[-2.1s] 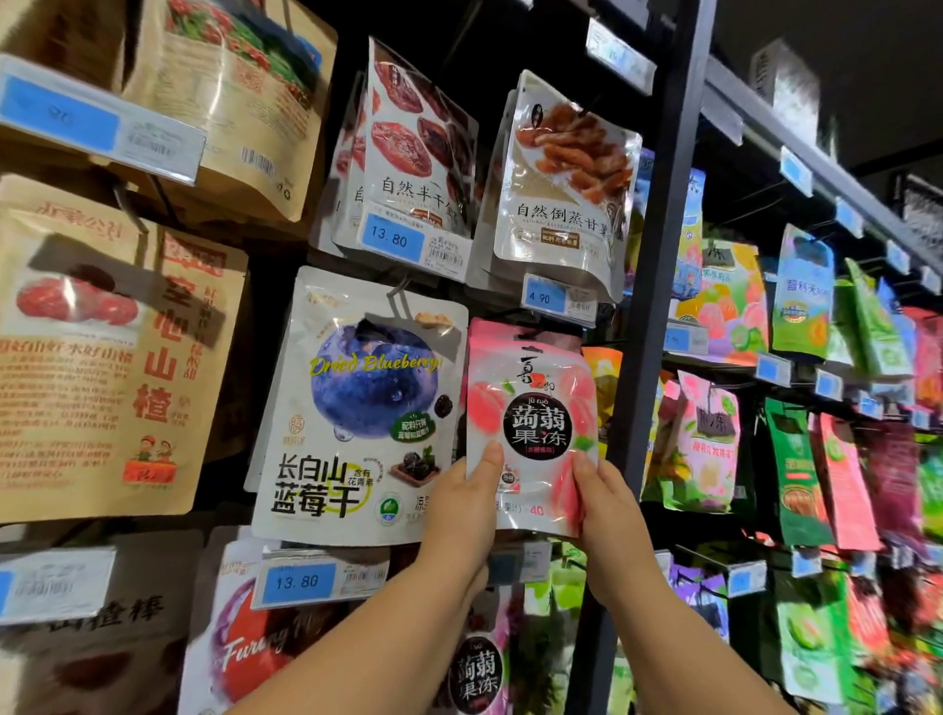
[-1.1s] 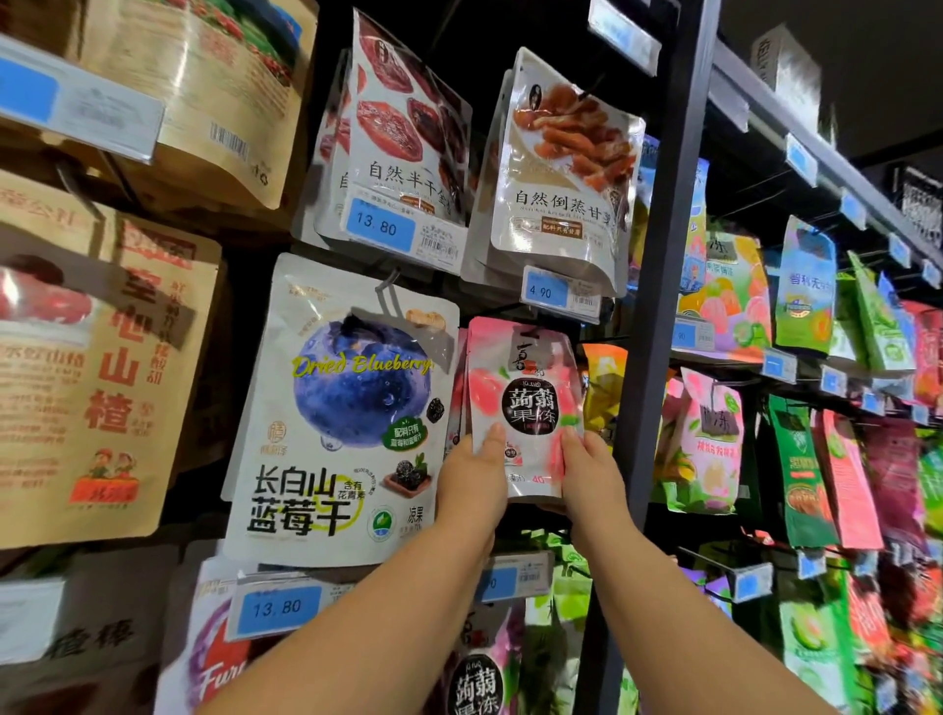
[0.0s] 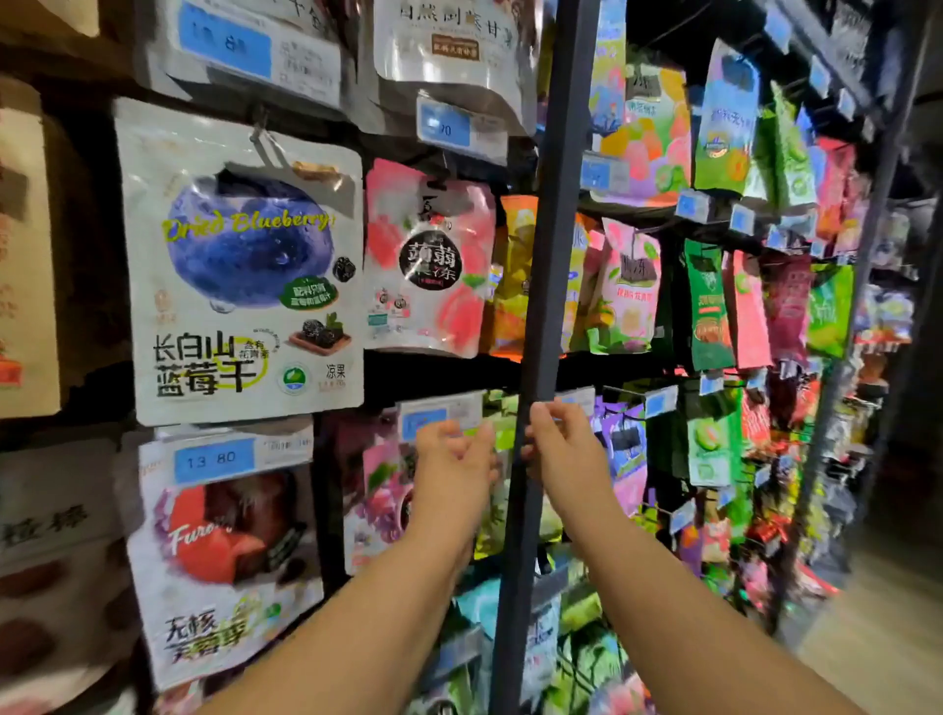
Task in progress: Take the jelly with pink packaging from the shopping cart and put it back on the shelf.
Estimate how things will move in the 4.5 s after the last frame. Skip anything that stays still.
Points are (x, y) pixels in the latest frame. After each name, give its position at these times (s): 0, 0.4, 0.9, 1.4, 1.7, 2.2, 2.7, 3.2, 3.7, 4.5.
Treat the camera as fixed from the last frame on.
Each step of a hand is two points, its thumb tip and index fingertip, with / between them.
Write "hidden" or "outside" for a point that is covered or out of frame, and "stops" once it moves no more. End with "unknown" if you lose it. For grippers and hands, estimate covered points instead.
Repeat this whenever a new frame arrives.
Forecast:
left hand: (484, 422)/(464, 425) outside outside outside outside outside outside outside outside outside
right hand: (526, 402)/(527, 414) outside outside outside outside outside outside outside outside outside

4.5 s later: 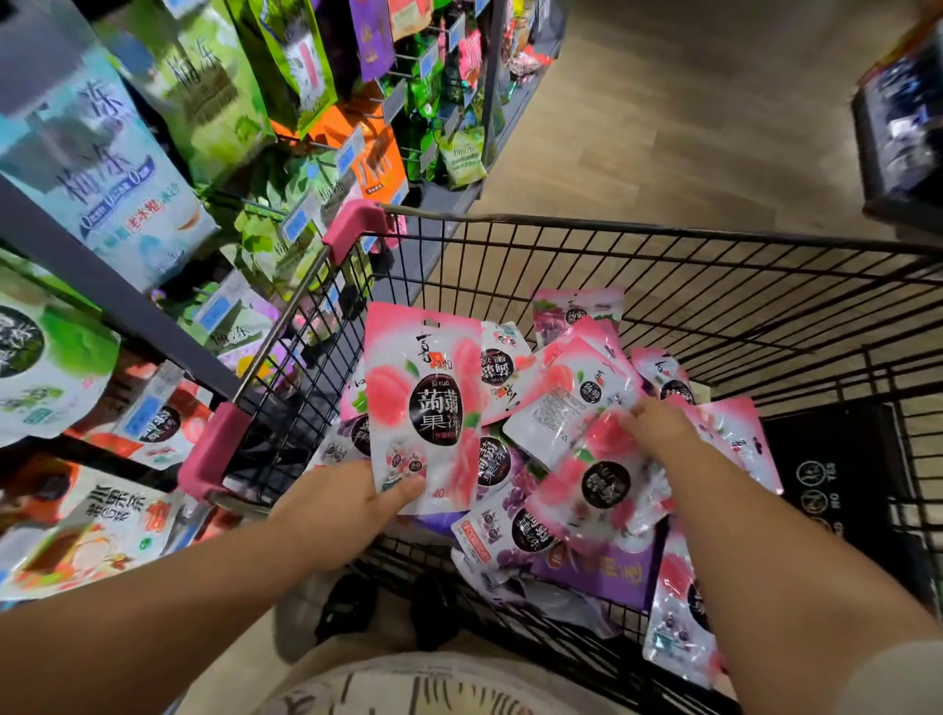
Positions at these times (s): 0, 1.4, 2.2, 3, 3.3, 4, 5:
pink peach jelly pouch: (427, 408) (423, 404) (190, 177) hidden hidden hidden hidden
pink peach jelly pouch: (603, 482) (520, 411) (351, 179) hidden hidden hidden hidden
left hand: (423, 473)/(402, 489) (423, 468)/(383, 504) (314, 275)/(311, 351) unknown
right hand: (620, 414)/(628, 432) (550, 430)/(555, 440) (488, 258)/(485, 256) unknown

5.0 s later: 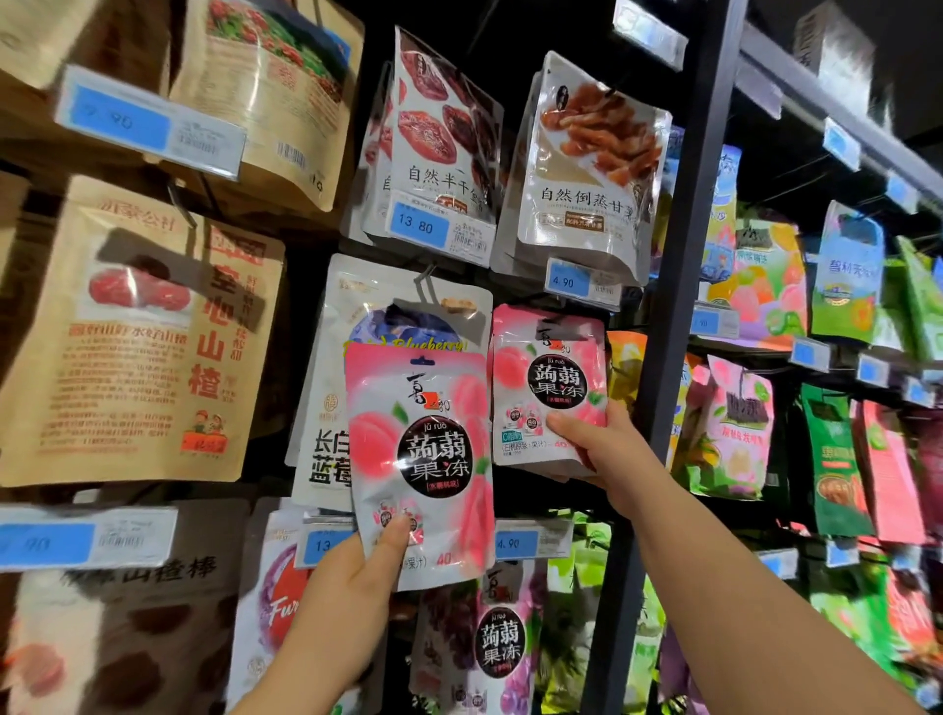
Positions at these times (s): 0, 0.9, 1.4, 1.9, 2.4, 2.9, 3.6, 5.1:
pink peach jelly pouch: (424, 460) (567, 401) (564, 385) (563, 384) (573, 389) (549, 394) (543, 385) hidden
pink peach jelly pouch: (550, 386) (501, 330) (501, 330) hidden hidden hidden hidden hidden
left hand: (402, 506)/(419, 553) (536, 421)/(551, 457) (543, 402)/(522, 346) (550, 381)/(535, 338) (560, 341)/(542, 308) (539, 356)/(527, 318) (547, 422)/(529, 369) outside
right hand: (546, 416)/(569, 398) (606, 392)/(593, 414) (602, 381)/(591, 400) (587, 374)/(586, 400) (604, 382)/(590, 394) (574, 389)/(570, 406) (578, 417)/(595, 408) unknown

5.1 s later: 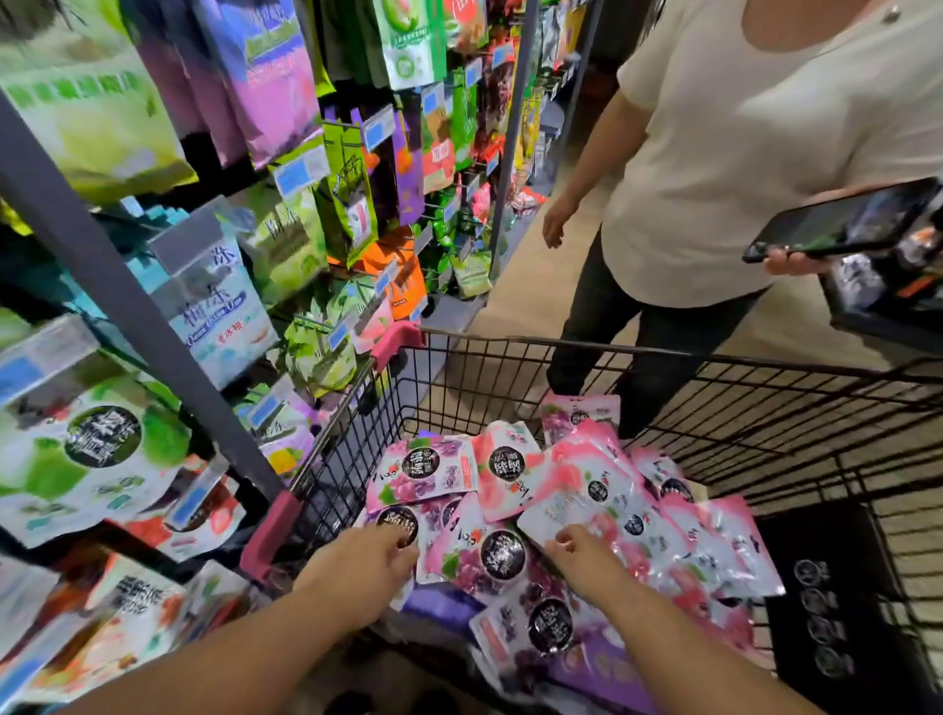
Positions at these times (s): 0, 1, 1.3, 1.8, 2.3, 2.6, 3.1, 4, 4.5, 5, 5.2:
pink peach jelly pouch: (584, 494) (573, 483) (483, 466) (408, 478) (398, 482) (394, 488) (395, 486) (399, 487) (398, 486) (393, 484) (386, 480)
pink peach jelly pouch: (507, 467) (507, 467) (507, 467) (507, 467) (507, 467) (507, 467) (505, 464) (500, 531) (503, 526) (484, 531) (480, 502)
left hand: (417, 541)/(408, 543) (425, 542)/(413, 543) (432, 526)/(413, 507) (443, 574)/(404, 467) (406, 530)/(398, 497) (389, 522)/(387, 531) (387, 514)/(379, 527) (389, 515)/(369, 531) (389, 512)/(370, 523) (386, 515)/(373, 518) (381, 512)/(373, 524)
right hand: (544, 540)/(553, 538) (561, 500)/(562, 495) (487, 478)/(481, 489) (428, 458)/(400, 483) (386, 491)/(408, 480) (452, 465)/(440, 475) (520, 494)/(530, 511) (505, 483)/(509, 485) (517, 541)/(532, 538) (528, 535)/(526, 548) (533, 503)/(526, 517)

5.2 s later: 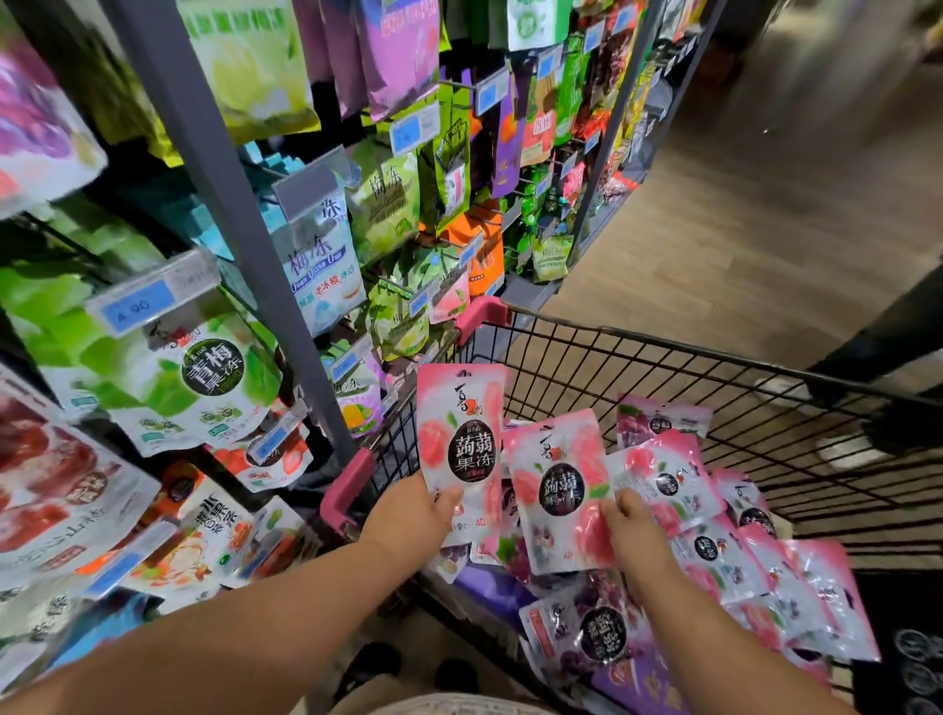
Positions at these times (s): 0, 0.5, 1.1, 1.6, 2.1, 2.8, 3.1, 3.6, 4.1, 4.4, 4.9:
pink peach jelly pouch: (464, 451) (346, 321) outside hidden hidden hidden hidden hidden hidden hidden hidden
pink peach jelly pouch: (558, 491) (441, 278) hidden hidden hidden hidden hidden hidden hidden hidden hidden
left hand: (455, 482)/(443, 491) (393, 347)/(377, 381) outside unknown
right hand: (606, 501)/(597, 514) (549, 312)/(533, 330) (190, 22)/(213, 101) unknown

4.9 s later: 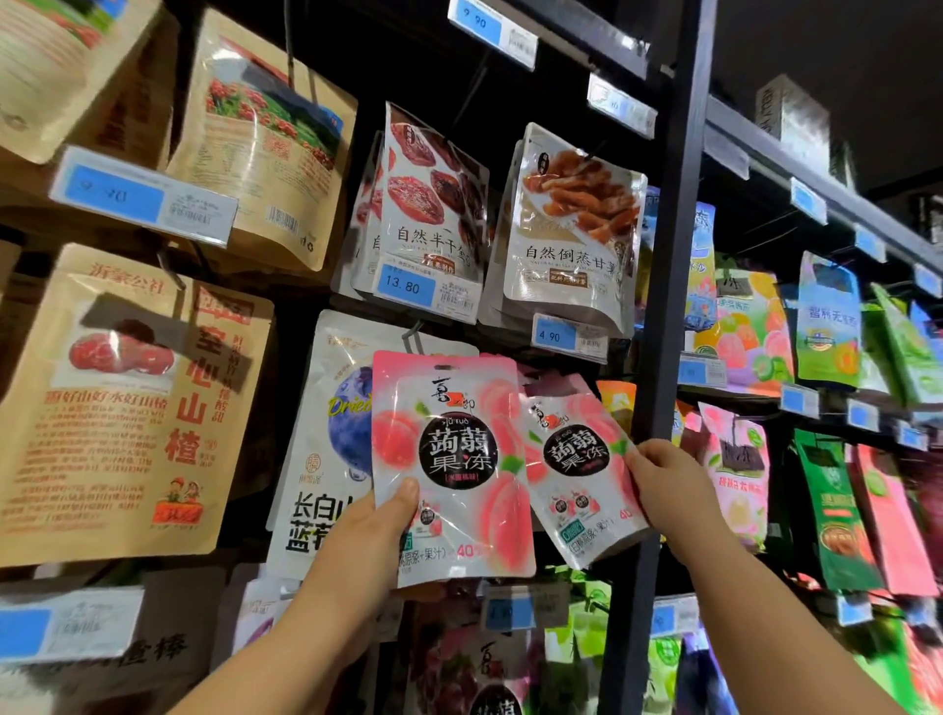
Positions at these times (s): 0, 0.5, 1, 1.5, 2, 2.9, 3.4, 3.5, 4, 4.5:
pink peach jelly pouch: (454, 461) (456, 462) (473, 451) (475, 437) (488, 440) (549, 442) (554, 441) stops
pink peach jelly pouch: (579, 463) (589, 458) (591, 437) (585, 432) (583, 440) (521, 393) (485, 365) stops
left hand: (426, 467)/(453, 500) (418, 475)/(449, 484) (429, 463)/(454, 497) (434, 444)/(452, 468) (457, 445)/(473, 474) (524, 442)/(530, 459) (529, 437)/(487, 388) (530, 434)/(492, 366) (535, 401)/(512, 362) (528, 386)/(513, 355)
right hand: (626, 446)/(620, 468) (638, 444)/(629, 467) (640, 432)/(628, 449) (633, 421)/(622, 438) (626, 429)/(617, 453) (588, 419)/(589, 453) (594, 425)/(596, 448) (595, 426)/(595, 450) (590, 419)/(592, 438) (588, 418)/(593, 439)

